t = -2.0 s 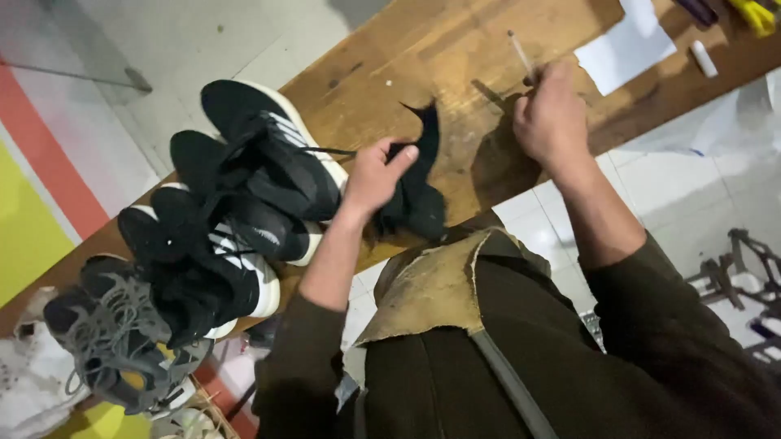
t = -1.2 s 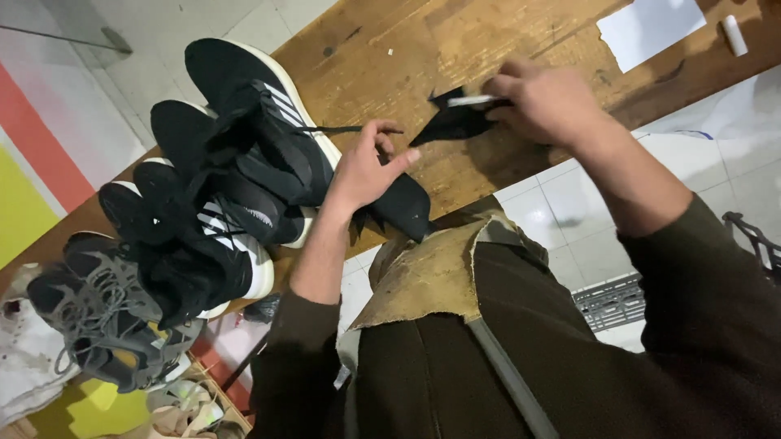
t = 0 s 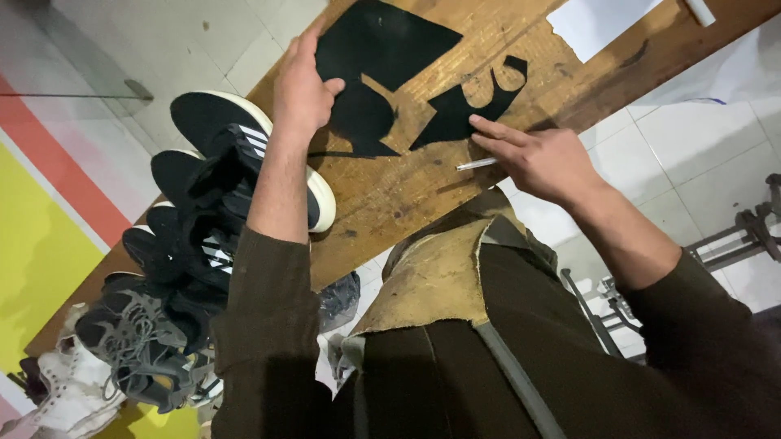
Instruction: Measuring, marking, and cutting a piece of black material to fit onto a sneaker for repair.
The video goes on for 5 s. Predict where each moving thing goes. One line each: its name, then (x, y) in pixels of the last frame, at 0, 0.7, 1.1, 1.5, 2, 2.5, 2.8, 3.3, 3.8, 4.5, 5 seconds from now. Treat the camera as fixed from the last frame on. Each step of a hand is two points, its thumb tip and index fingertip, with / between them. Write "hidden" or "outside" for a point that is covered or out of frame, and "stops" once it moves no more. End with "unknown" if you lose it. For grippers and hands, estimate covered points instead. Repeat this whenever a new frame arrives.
small black fabric scrap with notches: (461, 112) (483, 121) (481, 129) stops
large black fabric piece: (376, 61) (371, 79) stops
clear ballpoint pen: (481, 163) (526, 162) (632, 150) (573, 176) (556, 189) (585, 238) (617, 294) outside hidden hidden hidden
clear plastic ruler: hidden hidden hidden hidden hidden hidden hidden hidden hidden outside (716, 147)
left hand: (342, 79)/(321, 19) (398, 161)/(388, 124) (455, 202)/(459, 162) (454, 207)/(451, 167) (447, 209)/(439, 168) (445, 208)/(437, 168) (444, 209)/(438, 172) (445, 211)/(439, 184) (573, 186)/(565, 170) (616, 171)/(606, 158) (628, 199)/(596, 162)
right hand: (515, 145)/(474, 135) (525, 146)/(513, 145) (644, 139)/(579, 154) (534, 172)/(534, 168) (522, 184)/(511, 176) (555, 222)/(546, 214) (603, 276)/(587, 270) outside outside outside outside

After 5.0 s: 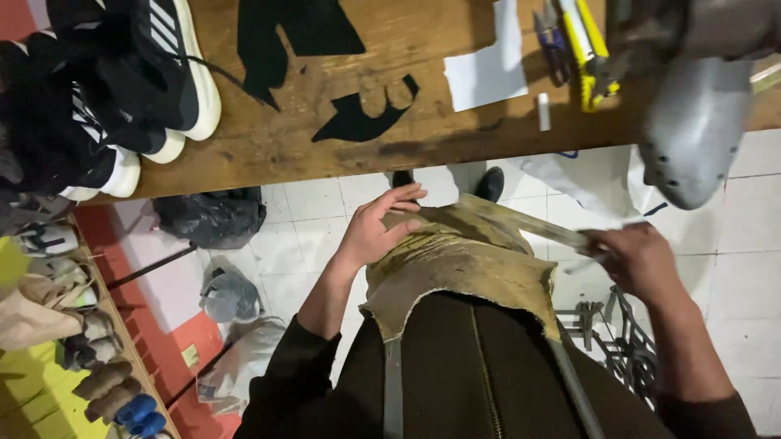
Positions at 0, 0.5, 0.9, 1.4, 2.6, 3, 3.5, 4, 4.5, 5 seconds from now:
clear ballpoint pen: hidden (443, 195) (416, 170) (406, 167) (423, 174) (426, 170) (444, 168) (420, 166) (386, 173) (392, 176)
clear plastic ruler: (532, 226) (382, 173) (361, 140) (356, 139) (362, 146) (362, 144) (373, 145) (360, 142) (346, 145) (349, 151)
left hand: (420, 221)/(420, 185) (318, 170)/(324, 162) (304, 145)/(292, 132) (319, 160)/(305, 134) (339, 168)/(343, 154) (335, 167)/(344, 145) (343, 165)/(338, 148) (328, 167)/(338, 146) (331, 169)/(343, 152) (321, 164)/(332, 153)
right hand: (594, 249)/(585, 235) (458, 187)/(436, 147) (430, 137)/(415, 124) (418, 138)/(403, 121) (441, 147)/(421, 130) (446, 148)/(417, 130) (466, 152)/(432, 129) (440, 144)/(413, 125) (405, 132)/(377, 120) (400, 143)/(399, 126)

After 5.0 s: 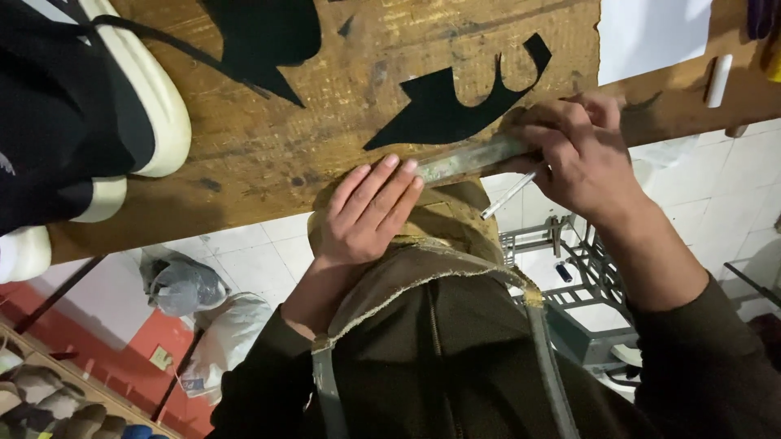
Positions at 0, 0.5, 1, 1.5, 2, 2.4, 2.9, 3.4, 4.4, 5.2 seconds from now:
clear ballpoint pen: (509, 195) (516, 192) (528, 195) (535, 190) (537, 190) (541, 190) (548, 198) (547, 193) (540, 198) (539, 190)
clear plastic ruler: (442, 167) (444, 171) (444, 165) (448, 147) stops
left hand: (410, 198)/(423, 177) (405, 197)/(417, 183) (408, 187)/(417, 178) (398, 167)/(408, 165) (398, 171)/(404, 168) (396, 170)/(401, 165) (399, 177)/(404, 169) (400, 171)/(404, 168) stops
right hand: (510, 141)/(520, 123) (514, 161)/(526, 133) (520, 158)/(528, 138) (522, 146)/(523, 128) (518, 154)/(521, 132) (524, 157)/(522, 132) (517, 152)/(524, 134) (518, 153)/(527, 134) (534, 135)/(547, 135) (518, 151)/(530, 131)

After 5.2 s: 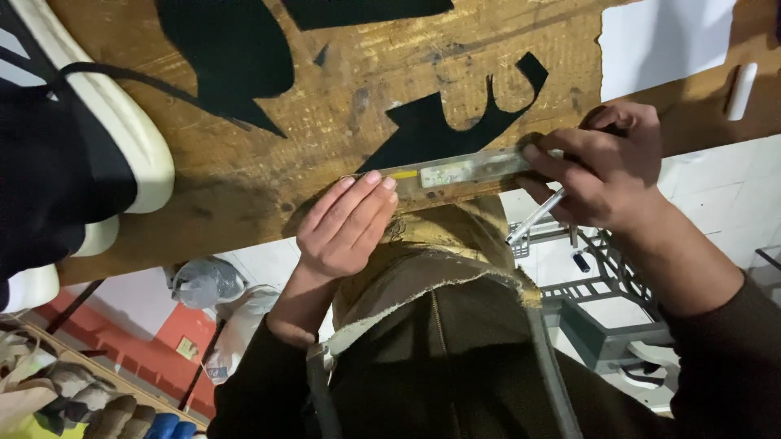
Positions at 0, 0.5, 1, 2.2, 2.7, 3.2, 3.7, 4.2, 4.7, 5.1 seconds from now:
clear ballpoint pen: (537, 216) (542, 212) (682, 167) (550, 147) (499, 157) (457, 159) (458, 148) (475, 145) (521, 134) (560, 141)
clear plastic ruler: (442, 173) (440, 190) (442, 208) (410, 209) (402, 203) (375, 208) (366, 212) (366, 211) (389, 215) (415, 207)
left hand: (394, 199)/(399, 195) (459, 229)/(451, 190) (459, 212)/(450, 182) (449, 195)/(449, 189) (459, 209)/(448, 188) (456, 205)/(448, 193) (457, 210)/(448, 189) (456, 210)/(448, 190) (456, 208)/(436, 189) (465, 213)/(448, 182)
right hand: (516, 172)/(527, 154) (523, 174)/(526, 155) (670, 158)/(610, 154) (472, 152)/(484, 151) (451, 165)/(453, 159) (410, 163)/(418, 161) (406, 165)/(414, 162) (418, 157)/(421, 149) (461, 156)/(457, 148) (500, 152)/(497, 141)

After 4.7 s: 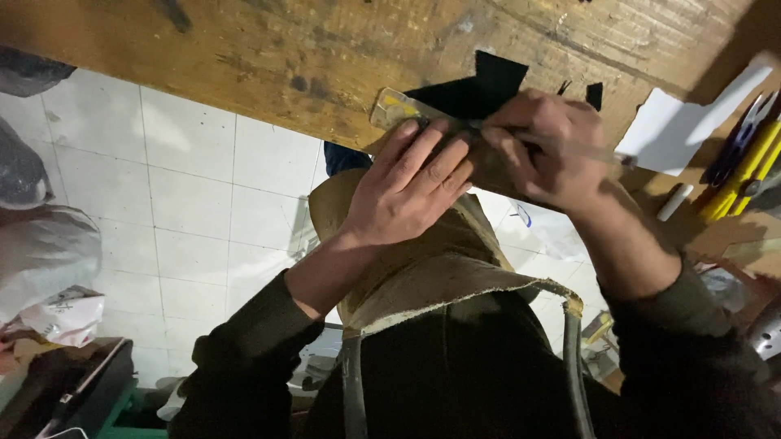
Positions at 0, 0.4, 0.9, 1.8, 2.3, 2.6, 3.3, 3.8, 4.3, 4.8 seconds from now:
small black fabric scrap with notches: (486, 88) (486, 88) (486, 88) (486, 88) (486, 88) (486, 88) (487, 111) (489, 126) (396, 137) (330, 156)
clear ballpoint pen: (555, 143) (574, 167) (567, 171) (672, 192) (589, 182) (585, 185) (545, 151) (593, 187) (572, 214) (568, 114)
clear plastic ruler: (459, 130) (470, 141) (476, 140) (491, 148) (470, 185) (388, 160) (373, 156) stops
left hand: (474, 179)/(477, 146) (473, 190)/(488, 147) (480, 183)/(483, 150) (483, 189)/(486, 150) (413, 166)/(423, 165) (334, 136)/(333, 135) (440, 117)/(432, 96) (402, 120)/(419, 85) (261, 159)/(287, 123) (327, 176)/(326, 150)
right hand: (489, 138)/(490, 129) (519, 154)/(521, 143) (519, 158)/(523, 148) (629, 168)/(611, 149) (563, 157)/(584, 130) (573, 152)/(597, 117) (498, 151)/(535, 119) (523, 166)/(576, 110) (455, 197)/(517, 115) (513, 145)/(544, 94)

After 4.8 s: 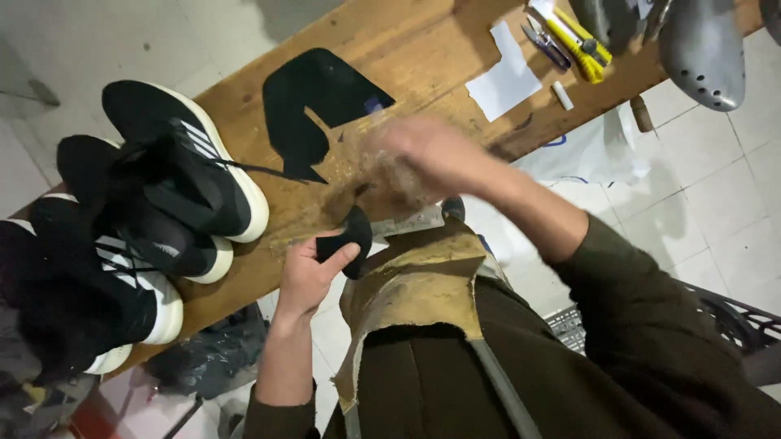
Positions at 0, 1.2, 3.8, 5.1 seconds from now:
small black fabric scrap with notches: (350, 241) (527, 210) (780, 211) (496, 329)
clear ballpoint pen: (388, 146) (439, 103) stops
left hand: (354, 249)/(348, 241) (546, 222)/(535, 214) outside/(776, 212) (543, 357)/(493, 345)
right hand: (401, 169)/(377, 150) (712, 247)/(711, 245) unknown

